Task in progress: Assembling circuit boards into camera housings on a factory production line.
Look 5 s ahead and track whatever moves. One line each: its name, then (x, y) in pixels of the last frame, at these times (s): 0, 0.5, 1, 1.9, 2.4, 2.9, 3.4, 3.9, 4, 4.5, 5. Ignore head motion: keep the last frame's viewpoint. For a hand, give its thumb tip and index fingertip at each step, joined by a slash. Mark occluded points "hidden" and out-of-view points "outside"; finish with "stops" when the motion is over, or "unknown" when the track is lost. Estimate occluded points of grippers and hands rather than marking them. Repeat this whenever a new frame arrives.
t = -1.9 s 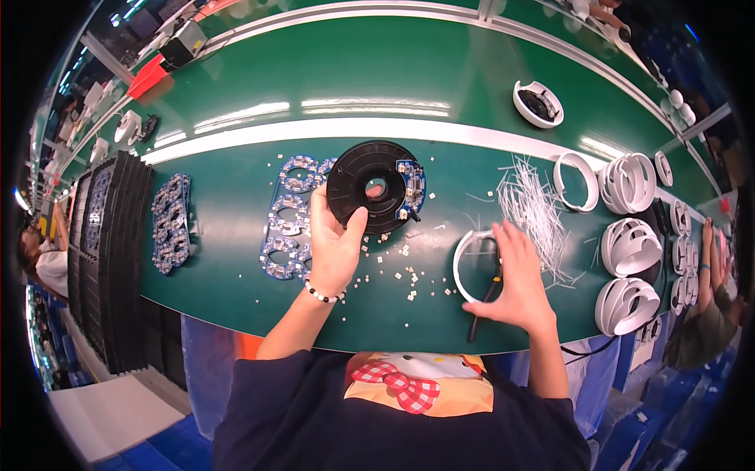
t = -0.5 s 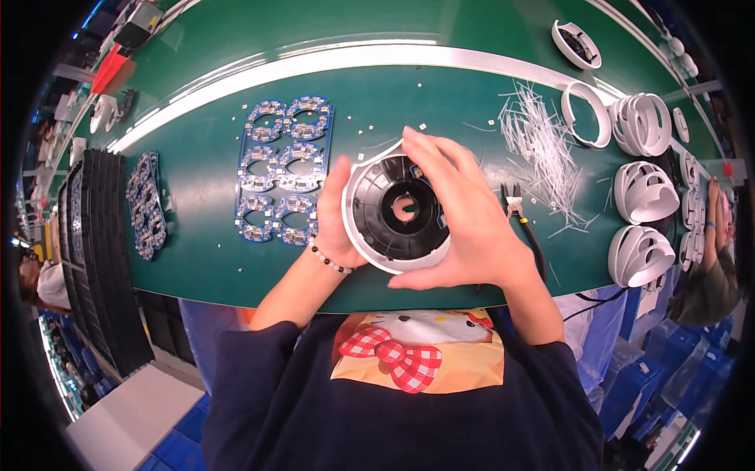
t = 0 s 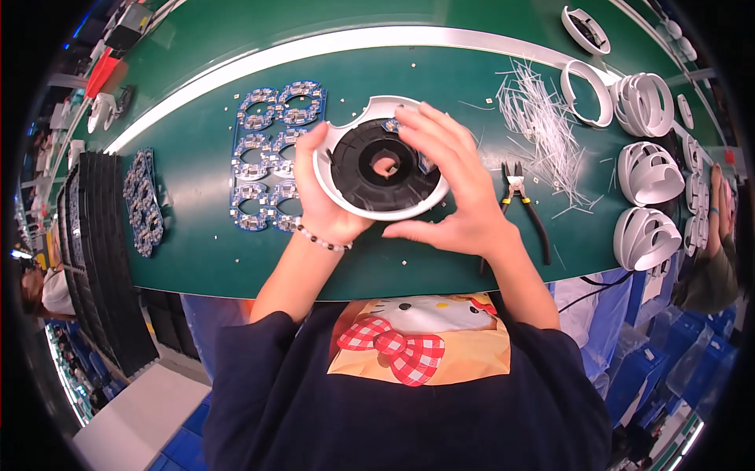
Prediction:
black round plate with blue circuit board: (383, 166) (390, 162) (420, 212) hidden hidden outside outside stops
white plastic housing ring: (382, 159) (394, 169) (418, 173) (451, 174) (475, 48) outside outside stops
left hand: (316, 124)/(382, 115) (340, 125)/(405, 128) (379, 223)/(364, 147) (434, 193)/(442, 154) (453, 64)/(467, 42) (440, 4)/outside unknown
right hand: (391, 223)/(402, 131) (420, 190)/(430, 163) (457, 210)/(484, 143) (452, 191)/(472, 158) (505, 168)/(565, 130) (510, 191)/(546, 162) (481, 201)/(508, 170) unknown

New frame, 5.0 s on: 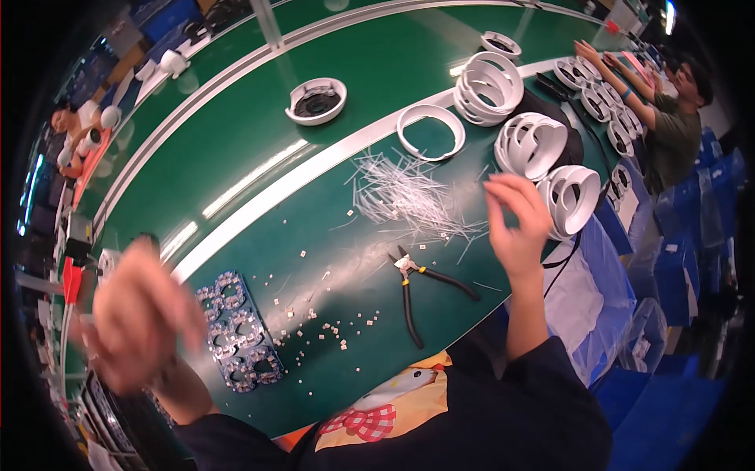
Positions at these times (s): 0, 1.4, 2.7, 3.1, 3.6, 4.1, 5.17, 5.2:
black round plate with blue circuit board: hidden (163, 232) (282, 335) (282, 345) (283, 338) stops
white plastic housing ring: (431, 132) (356, 291) (289, 332) (304, 325) (302, 324) (305, 327) (298, 325) (296, 325)
left hand: (77, 322)/(142, 363) (161, 235)/(160, 229) (250, 323)/(276, 294) (252, 310)/(289, 289) (254, 321)/(277, 297) (257, 323)/(279, 298) (258, 340)/(280, 291) (256, 340)/(277, 292)
right hand: (491, 196)/(492, 185) (384, 325)/(339, 249) (317, 376)/(286, 266) (332, 371)/(293, 268) (323, 368)/(294, 280) (327, 369)/(294, 290) (321, 363)/(296, 280) (320, 364)/(293, 279)

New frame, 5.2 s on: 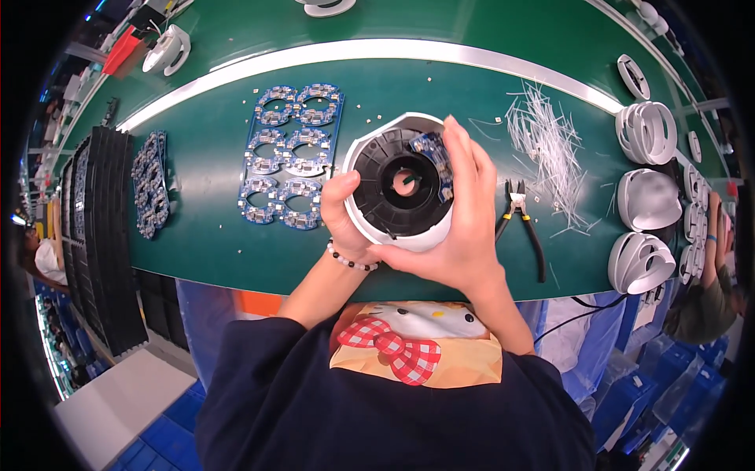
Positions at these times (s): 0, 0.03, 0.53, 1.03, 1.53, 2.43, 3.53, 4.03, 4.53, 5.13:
black round plate with blue circuit board: (403, 183) (402, 181) (404, 180) (420, 215) (436, 213) outside outside stops
white plastic housing ring: (400, 183) (399, 181) (407, 181) (427, 189) (433, 184) outside outside stops
black and yellow cutting pliers: (518, 211) (518, 211) (518, 211) (518, 211) (518, 211) (519, 218) outside outside outside outside
left hand: (334, 170)/(398, 134) (331, 169)/(395, 132) (347, 137)/(406, 132) (333, 157)/(381, 143) (427, 215)/(397, 156) (325, 23)/(315, 2) outside outside outside (267, 0)/outside
right hand: (385, 241)/(447, 132) (385, 241)/(447, 128) (417, 223)/(437, 184) (445, 221)/(476, 172) (456, 213)/(484, 166) (491, 277)/(541, 236) outside outside outside outside

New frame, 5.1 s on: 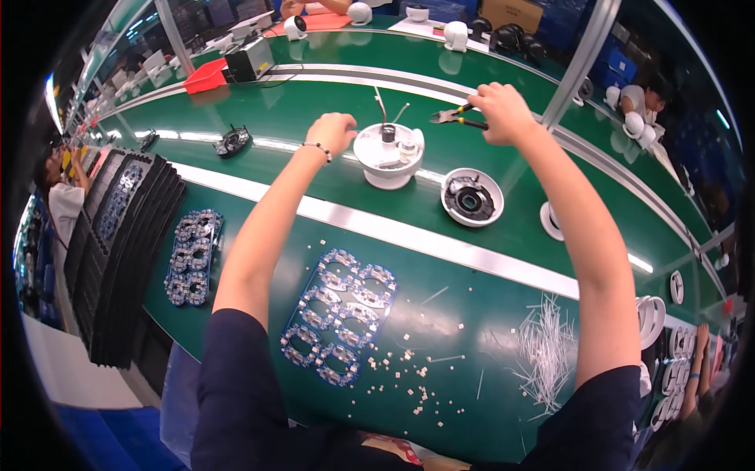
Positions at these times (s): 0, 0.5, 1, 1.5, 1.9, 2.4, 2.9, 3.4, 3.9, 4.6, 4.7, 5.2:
black and yellow cutting pliers: (458, 115) (422, 120) (567, 159) (523, 390) (519, 389) (510, 392) stops
left hand: (352, 134)/(352, 128) (379, 117)/(377, 116) (453, 216)/(453, 209) (339, 279)/(344, 270) (332, 301)/(337, 295) (335, 318)/(340, 310) (332, 314)/(334, 311) (351, 321)/(356, 311) (326, 311)/(328, 307) (368, 324)/(373, 319) stops
right hand: (491, 127)/(477, 107) (448, 129)/(433, 113) (567, 182)/(577, 150) (515, 410)/(539, 391) (509, 399)/(537, 384) (343, 409)/(336, 376) stops

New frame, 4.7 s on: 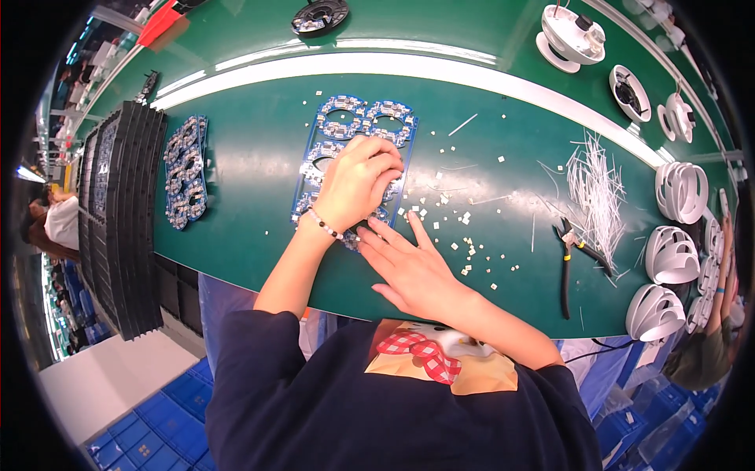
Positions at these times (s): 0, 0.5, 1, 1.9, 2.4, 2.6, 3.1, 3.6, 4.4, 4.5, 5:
left hand: (392, 172)/(396, 166) (394, 165)/(396, 160) (388, 172)/(394, 163) (390, 179)/(391, 177) (312, 161)/(315, 151) (306, 167)/(307, 157) (320, 164)/(324, 153) (310, 152)/(313, 145) (325, 165)/(327, 160) (316, 166)/(317, 162) (374, 156)/(370, 156)

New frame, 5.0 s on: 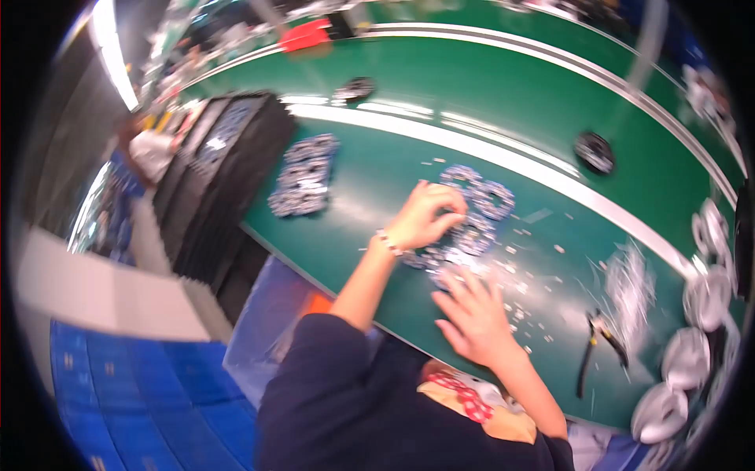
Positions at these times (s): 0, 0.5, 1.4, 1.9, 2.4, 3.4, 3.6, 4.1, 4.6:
black round plate with blue circuit board: (595, 153) (615, 162) (528, 176) (530, 204) (525, 217) (518, 247) (519, 245) (514, 245) (512, 246)
white plastic housing ring: (662, 413) (662, 413) (684, 407) (607, 331) (617, 290) (520, 256) (513, 254) (510, 254) (505, 252)
left hand: (460, 218)/(458, 217) (596, 154)/(593, 145) (494, 183)/(489, 143) (506, 224)/(498, 184) (511, 240)/(500, 197) (480, 213)/(522, 217) (470, 205)/(522, 215) (474, 210)/(513, 211) (451, 203)/(518, 213)
right hand: (444, 325)/(441, 296) (570, 389)/(622, 356) unknown

